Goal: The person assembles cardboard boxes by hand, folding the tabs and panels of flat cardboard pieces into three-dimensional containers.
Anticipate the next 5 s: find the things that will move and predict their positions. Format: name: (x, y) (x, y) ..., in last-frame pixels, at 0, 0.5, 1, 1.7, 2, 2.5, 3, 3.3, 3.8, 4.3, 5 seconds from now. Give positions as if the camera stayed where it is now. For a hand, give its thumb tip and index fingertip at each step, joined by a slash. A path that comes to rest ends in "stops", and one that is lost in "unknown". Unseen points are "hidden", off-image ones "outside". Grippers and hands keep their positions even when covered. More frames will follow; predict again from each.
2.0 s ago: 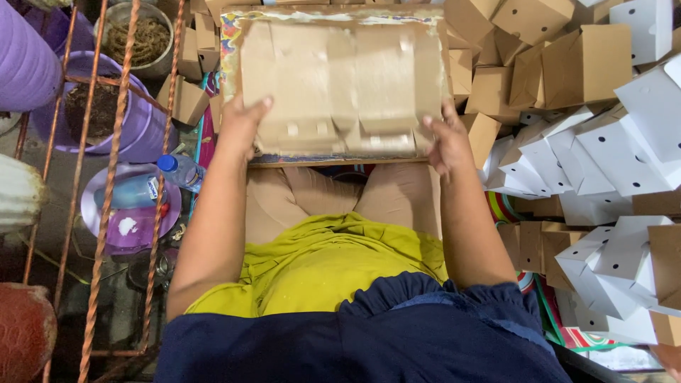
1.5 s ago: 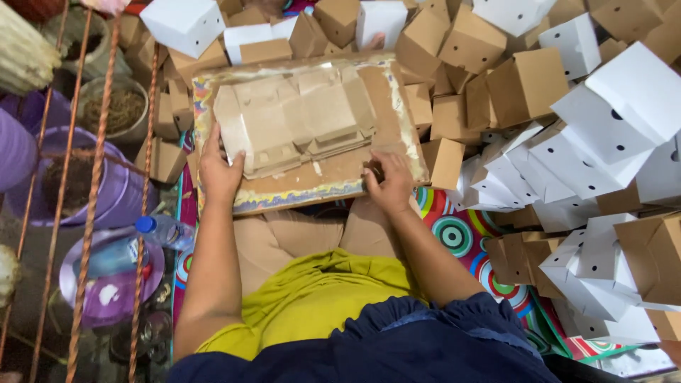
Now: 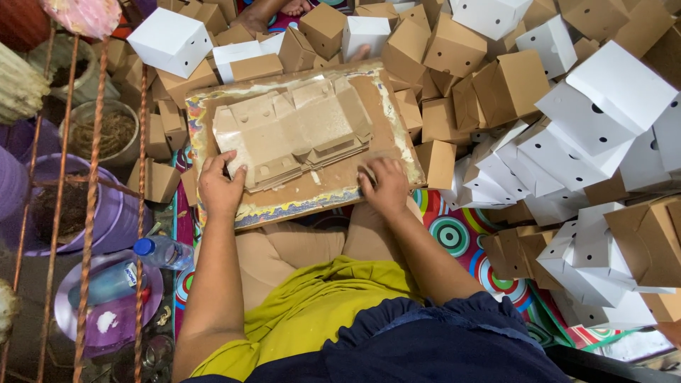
right hand: (360, 175)/(365, 163) (353, 123)/(370, 104) (354, 119)/(367, 111) (353, 119)/(366, 112) (353, 120)/(366, 112) (352, 120)/(365, 113) (352, 120)/(365, 113) (352, 120)/(364, 113) (359, 117)/(383, 92) (365, 114)/(371, 112) (365, 111)/(391, 90)

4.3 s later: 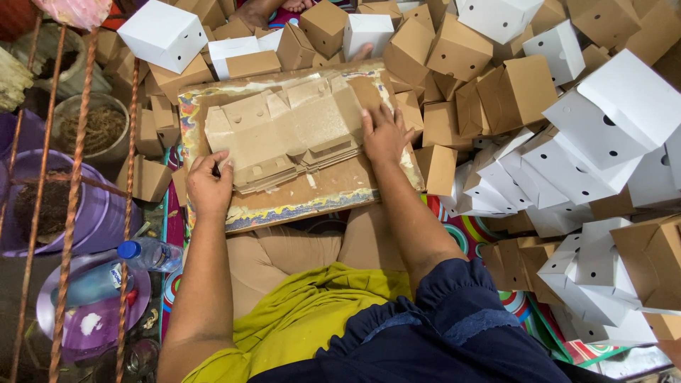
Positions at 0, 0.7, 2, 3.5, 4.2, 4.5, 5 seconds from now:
left hand: (229, 163)/(226, 152) (228, 165)/(226, 153) (243, 169)/(237, 148) (268, 180)/(249, 146) stops
right hand: (363, 112)/(370, 110) (363, 109)/(389, 88) (356, 125)/(375, 105) (335, 141)/(339, 123) stops

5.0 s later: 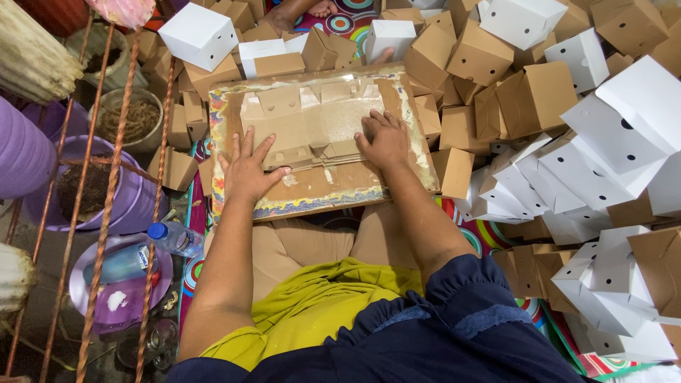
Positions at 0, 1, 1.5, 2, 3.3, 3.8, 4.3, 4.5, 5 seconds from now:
stack of flat white cardboard blanks: hidden hidden (352, 28) (352, 28) (290, 75) (292, 69) (315, 126) (328, 119) (327, 118)
left hand: (290, 170)/(274, 138) (290, 170)/(274, 138) (289, 170)/(273, 139) (291, 170)/(272, 145) (295, 169)/(279, 152) (294, 167)/(283, 137) (288, 171)/(267, 147) (289, 171)/(268, 149) (289, 173)/(273, 159)
right hand: (357, 135)/(362, 119) (357, 136)/(362, 118) (384, 115)/(379, 107) (387, 105)/(390, 97) (335, 101)/(342, 75) (345, 44)/(353, 17) (381, 124)/(381, 96) (392, 112)/(385, 82) (301, 183)/(300, 148)

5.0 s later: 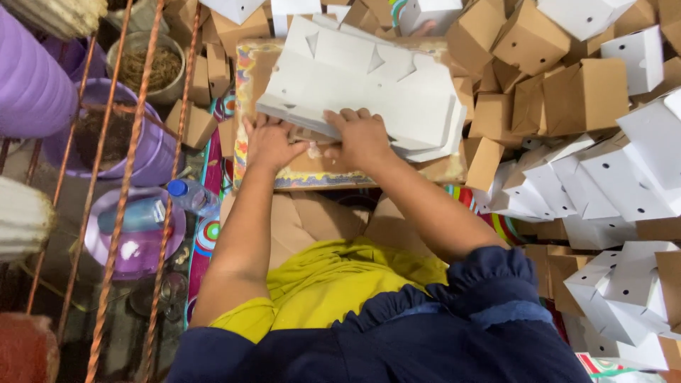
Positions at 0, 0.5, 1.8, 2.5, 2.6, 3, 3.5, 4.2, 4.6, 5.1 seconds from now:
stack of flat white cardboard blanks: (360, 87) (355, 99) (357, 124) (370, 120) stops
left hand: (311, 142)/(295, 125) (305, 162)/(300, 150) (240, 160)/(244, 151) (269, 151)/(258, 131) (271, 150)/(258, 129) (277, 154)/(264, 129) (273, 152)/(275, 125) (276, 135)/(287, 115) (288, 159)/(291, 122) (313, 147)/(310, 143)
right hand: (323, 155)/(326, 117) (350, 143)/(337, 139) (429, 161)/(439, 140) (436, 146)/(448, 129) (435, 142)/(448, 125) (432, 145)/(446, 124) (434, 135)/(443, 130) (438, 127)/(451, 99) (397, 153)/(397, 133) (406, 131)/(407, 128)

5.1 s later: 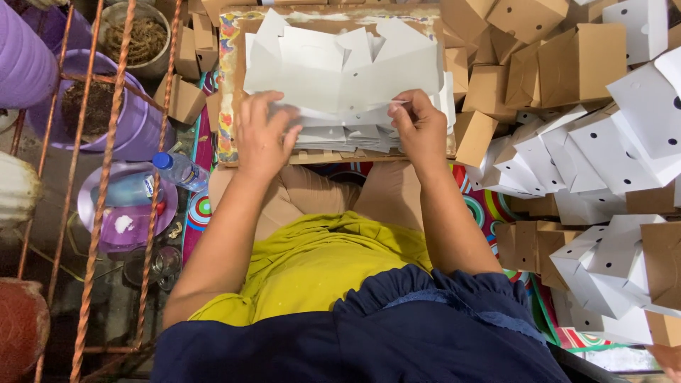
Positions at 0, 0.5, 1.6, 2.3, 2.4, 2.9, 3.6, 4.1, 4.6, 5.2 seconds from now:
white cardboard box blank: (343, 81) (333, 91) (330, 79) (299, 76) (296, 77) (301, 70) (313, 85) (320, 88) (326, 90) (316, 93)
left hand: (297, 125)/(294, 120) (247, 97)/(230, 64) (252, 100)/(255, 103) (297, 122)/(292, 124) (291, 119)/(285, 121) (286, 115)/(284, 120) (301, 112)/(285, 110) (311, 137)/(308, 139) (287, 126)/(284, 125) (277, 141)/(277, 137)
right hand: (395, 107)/(396, 104) (402, 99)/(404, 101) (355, 118)/(396, 68) (329, 116)/(337, 106) (327, 128)/(334, 111) (338, 103)/(342, 98) (350, 112)/(356, 98) (355, 133)/(352, 107) (365, 110)/(374, 114) (341, 117)/(355, 123)

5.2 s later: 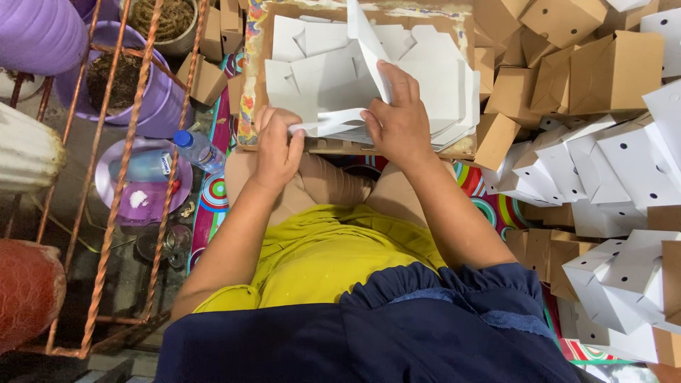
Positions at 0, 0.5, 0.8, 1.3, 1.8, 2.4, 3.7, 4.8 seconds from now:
white cardboard box blank: (338, 83) (331, 83) (336, 83) (339, 85) (325, 80) (326, 88) (335, 104) (354, 134)
left hand: (298, 129)/(297, 125) (327, 119)/(331, 114) (337, 126)/(338, 119) (334, 119)/(328, 124) (333, 128)/(330, 129) (337, 129)/(334, 131) (318, 131)/(326, 106) (366, 204)/(353, 116)
right hand: (364, 110)/(377, 117) (349, 121)/(362, 125) (358, 134)/(364, 126) (379, 118)/(379, 113) (351, 119)/(349, 116) (358, 122)/(350, 103) (352, 136)/(334, 115) (377, 130)/(390, 128)

